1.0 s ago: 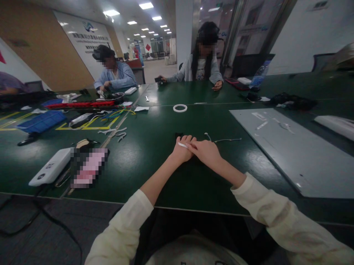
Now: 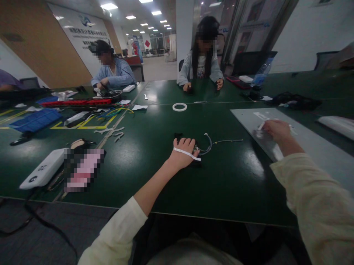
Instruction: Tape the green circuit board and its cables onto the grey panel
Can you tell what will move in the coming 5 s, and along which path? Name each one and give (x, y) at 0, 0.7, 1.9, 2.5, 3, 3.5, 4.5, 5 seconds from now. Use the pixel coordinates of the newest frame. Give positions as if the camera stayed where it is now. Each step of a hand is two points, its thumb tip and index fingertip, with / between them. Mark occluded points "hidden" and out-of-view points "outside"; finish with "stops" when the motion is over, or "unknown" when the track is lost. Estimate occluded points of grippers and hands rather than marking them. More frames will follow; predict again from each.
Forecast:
white tape strip: (187, 153) (186, 153) (182, 158) (182, 158) (182, 159) (182, 158) (182, 158) (179, 156)
white tape strip: (261, 127) (181, 146) (186, 155) stops
white tape strip: (289, 128) (289, 128) (285, 128) (266, 119) (245, 108) (181, 152) (184, 150) (189, 150)
right hand: (264, 121)/(260, 124) (187, 145)/(182, 142) (287, 124)/(292, 125) unknown

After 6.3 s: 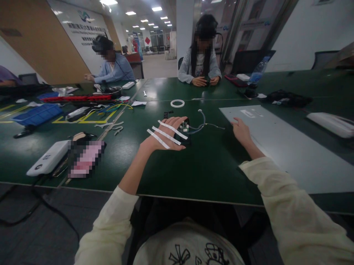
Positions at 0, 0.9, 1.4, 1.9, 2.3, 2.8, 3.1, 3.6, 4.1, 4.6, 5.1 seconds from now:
green circuit board in black frame with cables: (181, 128) (194, 132) (203, 141) (199, 142) (195, 142) (192, 145) (189, 137) (190, 139) (194, 133) (203, 134) (204, 135)
grey panel: (282, 145) (223, 148) (205, 148) (201, 149) stops
white tape strip: (158, 138) (171, 137) (182, 146) (171, 142) (166, 139) (161, 137) (160, 136) (159, 135) (154, 133) (152, 132) (167, 140)
white tape strip: (166, 135) (179, 134) (190, 144) (180, 141) (172, 136) (168, 132) (167, 131) (164, 129) (159, 127) (156, 125) (174, 139)
white tape strip: (173, 130) (185, 129) (196, 140) (185, 136) (179, 134) (172, 125) (169, 123) (165, 121) (160, 118) (157, 117) (181, 137)
left hand: (184, 148)/(188, 119) (195, 149)/(199, 123) (204, 158)/(209, 133) (194, 157)/(198, 130) (190, 150)/(191, 126) (181, 131)/(182, 117) (179, 127)/(178, 114) (175, 123)/(173, 111) (170, 119)/(168, 108) (166, 119)/(164, 109) (186, 152)/(195, 136)
right hand: (234, 124)/(233, 118) (191, 166)/(181, 160) (187, 180)/(175, 175) (187, 182)/(175, 177) (188, 173)/(177, 170) (205, 144)/(189, 141) (200, 146)/(197, 138) (205, 145)/(195, 135) (199, 145)/(199, 131) (206, 142)/(215, 135) (208, 143)/(213, 135)

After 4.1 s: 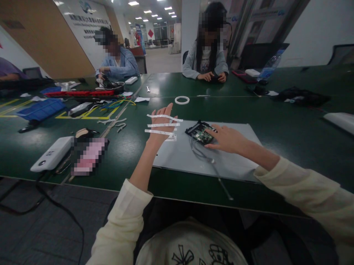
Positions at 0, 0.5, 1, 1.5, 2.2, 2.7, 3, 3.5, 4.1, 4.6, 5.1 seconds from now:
green circuit board in black frame with cables: (202, 133) (211, 134) (212, 135) (212, 136) (208, 136) (204, 138) (204, 139) (202, 140) (201, 140) (200, 138) (202, 138)
grey panel: (206, 149) (206, 149) (206, 149) (205, 149) (200, 149) stops
white tape strip: (159, 132) (156, 131) (172, 140) (169, 138) (170, 138) (171, 139) (172, 139) (173, 140) (175, 141) (173, 140) (176, 142)
white tape strip: (164, 125) (161, 123) (180, 138) (177, 135) (178, 135) (179, 137) stops
white tape strip: (165, 116) (162, 115) (187, 136) (184, 133) (184, 132) (185, 133) (183, 134) (184, 134) (185, 134) (183, 132) (186, 132)
left hand: (176, 117)/(174, 105) (172, 117)/(169, 106) (192, 153)/(202, 136) (190, 147)/(197, 137) (192, 141)/(194, 129) (191, 146)/(195, 135) (188, 144)/(193, 137) (187, 144)/(192, 136) (189, 144)/(191, 135) (188, 142)/(190, 133) (190, 136)/(195, 128)
right hand: (205, 145)/(206, 130) (213, 142)/(222, 135) (215, 143)/(221, 135) (228, 133)/(229, 127) (222, 138)/(222, 129) (218, 142)/(210, 134) (218, 143)/(210, 136) (217, 143)/(209, 136) (215, 143)/(209, 136) (213, 141)/(206, 135) (216, 138)/(209, 132)

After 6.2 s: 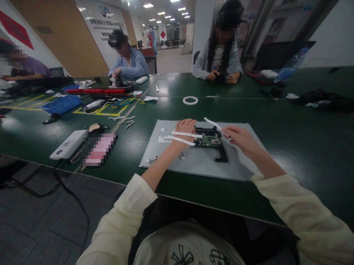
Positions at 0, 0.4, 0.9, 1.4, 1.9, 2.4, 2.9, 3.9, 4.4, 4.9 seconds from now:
white tape strip: (180, 140) (188, 145) (186, 143) (197, 137) (199, 138) (198, 138) (199, 143) (194, 148) (201, 155) (201, 156)
white tape strip: (187, 134) (195, 141) (194, 141) (203, 134) (204, 135) (204, 135) (205, 138) (222, 146) (225, 150) (222, 150)
white tape strip: (216, 126) (215, 131) (213, 129) (218, 133) stops
left hand: (192, 128)/(197, 122) (203, 139)/(207, 132) (202, 141)/(207, 132) (211, 133)/(213, 130) (209, 134)/(211, 133) (210, 134)/(211, 130) (210, 132)/(213, 124) (219, 145)/(213, 154) (215, 151)/(209, 155) (210, 151)/(205, 152)
right hand: (222, 130)/(221, 133) (223, 134)/(224, 141) (221, 131)/(224, 139) (223, 134)/(222, 140) (222, 136)/(224, 140) (223, 140)/(230, 144) (218, 136)/(218, 145) (228, 145)/(233, 152) (226, 149)/(232, 154) (230, 150)/(241, 152)

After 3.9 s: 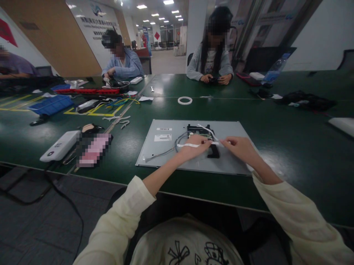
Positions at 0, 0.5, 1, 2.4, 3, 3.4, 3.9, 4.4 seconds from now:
white tape strip: (189, 145) (195, 152) (195, 153) (198, 143) (180, 132) (181, 134) (182, 135) (181, 138)
left hand: (212, 142)/(207, 151) (209, 148)/(203, 152) (204, 148)/(199, 149) (200, 151)/(198, 154) (173, 132)/(172, 136) (179, 131)/(181, 130) (180, 135)/(184, 128) (179, 135)/(184, 128)
right hand: (220, 141)/(225, 148) (219, 145)/(224, 150) (222, 146)/(232, 148) (206, 144)/(200, 142) (188, 137)/(183, 135) (184, 142)/(183, 143) (182, 147)/(180, 146) (178, 155)/(182, 151)

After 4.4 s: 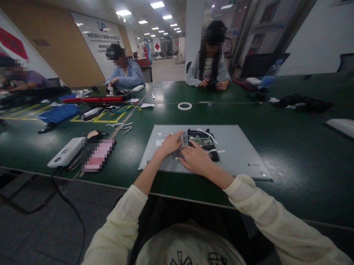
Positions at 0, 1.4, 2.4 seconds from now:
green circuit board in black frame with cables: (201, 141) (227, 134) (280, 137)
grey panel: (199, 149) (235, 145) (280, 146)
right hand: (179, 159)/(182, 155) (197, 144)/(196, 137) (235, 127)/(239, 126)

